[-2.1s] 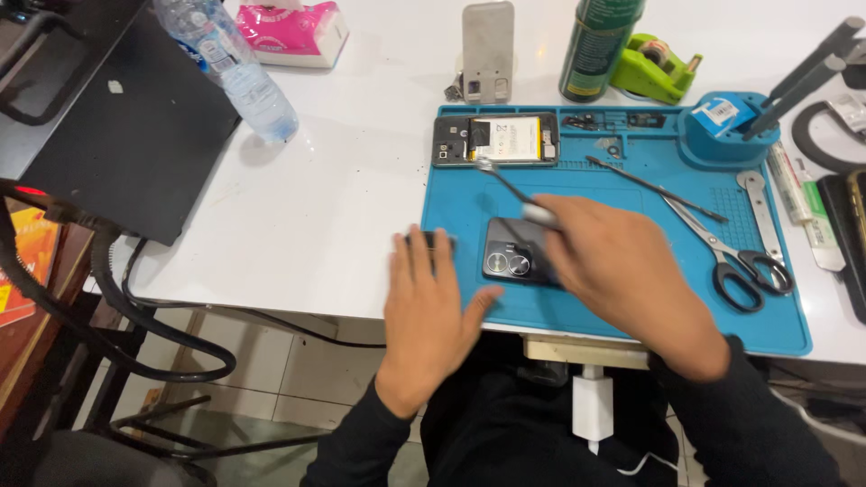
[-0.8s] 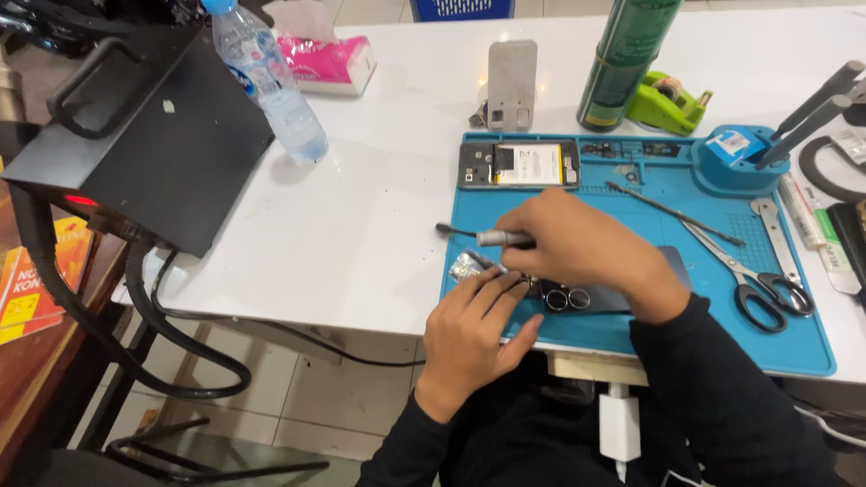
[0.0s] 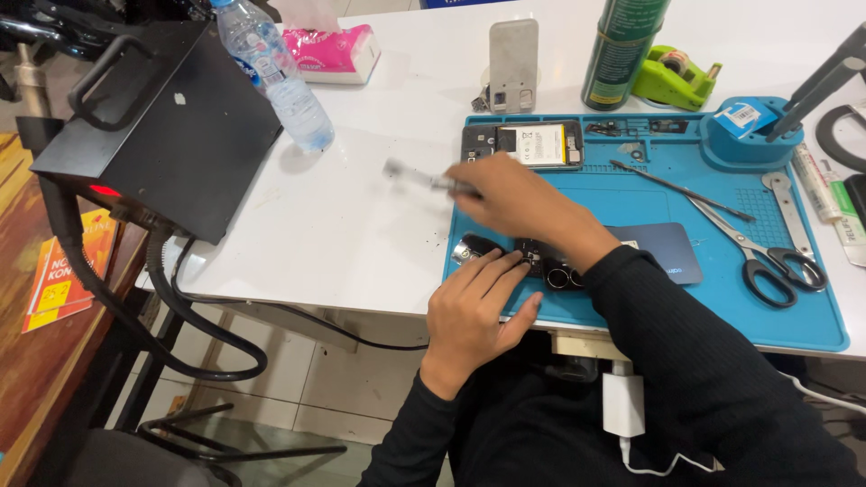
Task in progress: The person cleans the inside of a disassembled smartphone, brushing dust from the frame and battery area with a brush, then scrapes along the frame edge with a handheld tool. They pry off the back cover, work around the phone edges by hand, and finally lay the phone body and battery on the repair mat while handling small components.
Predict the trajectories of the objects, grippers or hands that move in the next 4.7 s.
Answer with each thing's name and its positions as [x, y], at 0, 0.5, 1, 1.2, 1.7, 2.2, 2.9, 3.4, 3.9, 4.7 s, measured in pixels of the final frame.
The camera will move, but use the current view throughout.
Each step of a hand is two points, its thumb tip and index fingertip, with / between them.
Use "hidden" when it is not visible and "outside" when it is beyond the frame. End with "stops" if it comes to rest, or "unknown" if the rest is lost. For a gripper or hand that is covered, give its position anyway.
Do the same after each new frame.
black cleaning brush: [417, 176] [456, 185] [474, 210] [475, 241] [525, 217] [487, 250] [466, 311] [547, 211] [607, 204] [729, 141]
silver precision screwdriver: [447, 184] [485, 188] [506, 221] [521, 234] [558, 230] [534, 248] [521, 309] [590, 234] [656, 210] [743, 172]
phone frame with white battery: [522, 143] [522, 143] [522, 143] [522, 143] [522, 143] [522, 143] [522, 143] [522, 143] [533, 145] [646, 177]
left hand: [537, 291]/[523, 264] [532, 293]/[518, 280] [526, 297]/[518, 299] [527, 298]/[518, 300] [528, 297]/[520, 298] [522, 319]/[515, 317] [543, 349]/[536, 350] [588, 344]/[564, 335] [519, 182]/[511, 113] [609, 228]/[611, 143]
right hand: [459, 202]/[453, 191] [497, 202]/[489, 194] [525, 226]/[507, 209] [535, 243]/[508, 226] [584, 244]/[558, 218] [543, 258]/[517, 241] [541, 303]/[498, 286] [609, 252]/[581, 221] [666, 218]/[657, 207] [687, 176]/[696, 163]

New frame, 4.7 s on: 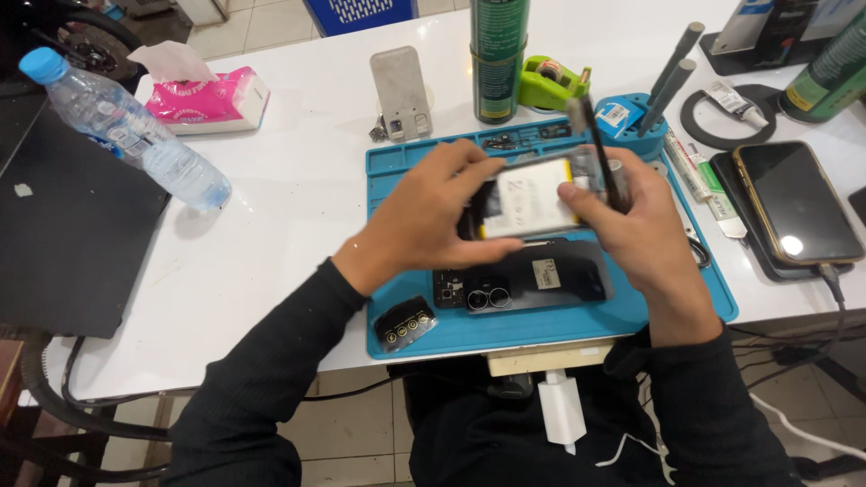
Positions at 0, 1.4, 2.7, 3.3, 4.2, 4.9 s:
black cleaning brush: [599, 152] [761, 126] [730, 146] [742, 148] [748, 151] [734, 154]
silver precision screwdriver: [617, 179] [705, 171] [680, 187] [691, 185] [691, 187] [682, 190]
phone frame with white battery: [534, 196] [586, 167] [565, 206] [572, 193] [574, 199] [567, 208]
dark phone back cover: [534, 277] [521, 253] [448, 219] stops
black phone body with exposed camera: [449, 288] [476, 268] hidden hidden hidden hidden
plastic film with yellow icons: [405, 323] [405, 323] [407, 323] [458, 203] [463, 224] [464, 206]
left hand: [512, 249]/[497, 168] [485, 287]/[493, 258] [418, 346]/[394, 304] [457, 196]/[451, 187] [483, 253]/[478, 220] [478, 258]/[459, 161]
right hand: [570, 189]/[577, 174] [649, 162]/[644, 150] [626, 186]/[614, 168] [638, 178]/[624, 162] [642, 180]/[626, 164] [632, 182]/[617, 165]

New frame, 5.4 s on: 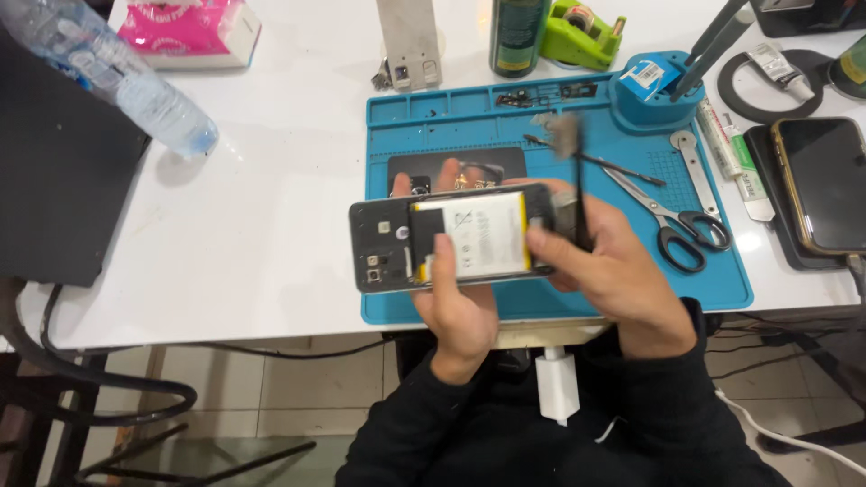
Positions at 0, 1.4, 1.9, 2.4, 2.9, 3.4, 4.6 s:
silver precision screwdriver: [566, 211] [627, 220] [538, 288] [540, 278] [544, 274] [564, 274] [548, 262]
phone frame with white battery: [460, 238] [446, 247] [442, 249] [431, 258] [434, 256] [445, 251] [453, 246]
left hand: [446, 245]/[414, 187] [428, 227]/[447, 198] [451, 239]/[421, 194] [447, 250]/[407, 204] [450, 249]/[409, 206] [462, 249]/[426, 202] [473, 250]/[438, 196]
right hand: [530, 230]/[514, 199] [597, 193]/[630, 209] [493, 261]/[493, 240] [497, 256]/[492, 233] [499, 251]/[496, 227] [514, 247]/[513, 231] [494, 240]/[494, 225]

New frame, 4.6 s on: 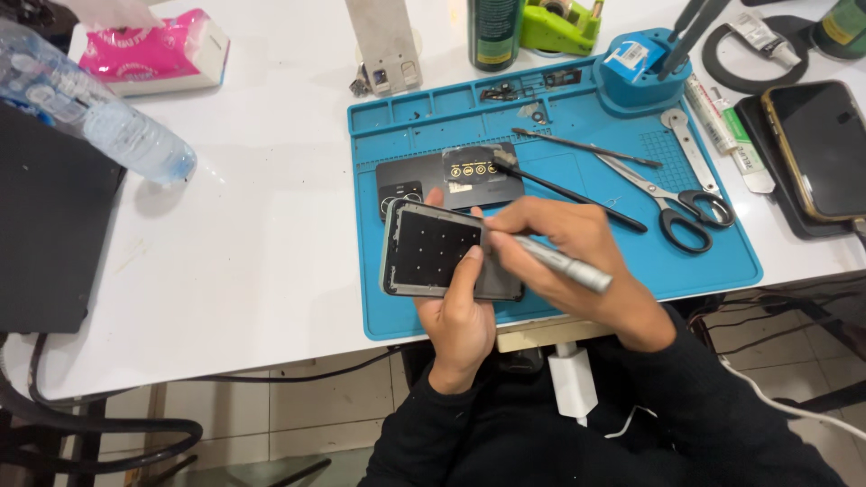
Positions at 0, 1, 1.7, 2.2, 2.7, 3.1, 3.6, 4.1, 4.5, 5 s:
silver precision screwdriver: [555, 260] [589, 254] [579, 262] [602, 299] [577, 275] [578, 276] [590, 251] [620, 310] [617, 275] [609, 278]
phone frame with white battery: [453, 252] [449, 264] [455, 282] [458, 292] stops
left hand: [475, 254]/[432, 202] [475, 260]/[423, 209] [501, 298]/[429, 224] [503, 312]/[441, 240] [498, 311]/[440, 237] [494, 306]/[446, 238] [494, 307]/[446, 237] [494, 307]/[445, 241] [492, 311]/[458, 239] [491, 317]/[459, 244]
right hand: [496, 242]/[495, 227] [535, 239]/[536, 246] [525, 235]/[540, 252] [541, 272]/[564, 289] [525, 252]/[539, 266] [523, 252]/[537, 265] [528, 244]/[539, 268] [551, 289]/[572, 312] [549, 279]/[572, 313] [535, 287]/[559, 319]

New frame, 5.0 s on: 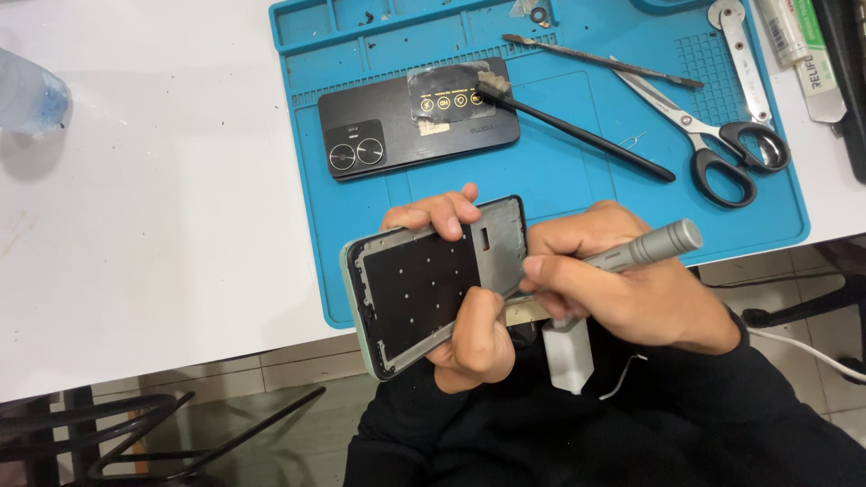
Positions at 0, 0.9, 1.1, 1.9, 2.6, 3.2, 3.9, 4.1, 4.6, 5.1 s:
silver precision screwdriver: [628, 254] [630, 270] [634, 291] [601, 300] [524, 357] [539, 355] [583, 340] [609, 332] [623, 312] [625, 289]
phone frame with white battery: [436, 281] [440, 279] [442, 280] [451, 244] [442, 234] [454, 232] [437, 269] [438, 271] [438, 299] [441, 300]
left hand: [477, 305]/[433, 217] [480, 305]/[442, 213] [478, 310]/[442, 215] [311, 277]/[462, 207] [373, 274]/[500, 248] [410, 310]/[466, 319] [303, 302]/[447, 237] [303, 308]/[442, 237] [304, 408]/[429, 270] [322, 426]/[444, 265]
right hand: [532, 265]/[560, 302] [550, 249]/[575, 286] [546, 261]/[581, 290] [499, 289]/[515, 324] [406, 308]/[430, 340] [418, 297]/[414, 326] [474, 329]/[487, 345] [506, 328]/[524, 348] [533, 323]/[587, 319] [533, 294]/[571, 316]

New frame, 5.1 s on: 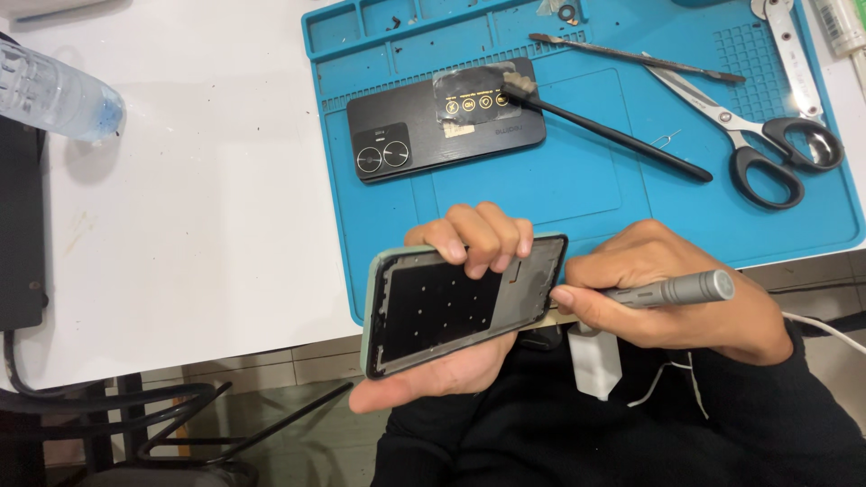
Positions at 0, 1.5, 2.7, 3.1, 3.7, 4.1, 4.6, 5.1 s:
silver precision screwdriver: [656, 294] [698, 235] [483, 295] [471, 311] [471, 302] [472, 288] [468, 277] [483, 280]
phone frame with white battery: [464, 302] [456, 293] [425, 284] [426, 285] [423, 283] [423, 285] [424, 272] [432, 269]
left hand: [348, 422]/[467, 267] [338, 375]/[431, 239] [331, 366]/[399, 220] [329, 370]/[414, 230] [319, 357]/[414, 235] [321, 352]/[417, 228] [457, 286]/[417, 202] [460, 284]/[405, 187]
right hand: [558, 297]/[598, 320] [605, 192]/[612, 200] [464, 310]/[437, 262] [453, 322]/[419, 276] [456, 311]/[421, 272] [455, 295]/[422, 256] [454, 287]/[426, 240] [461, 284]/[438, 236]

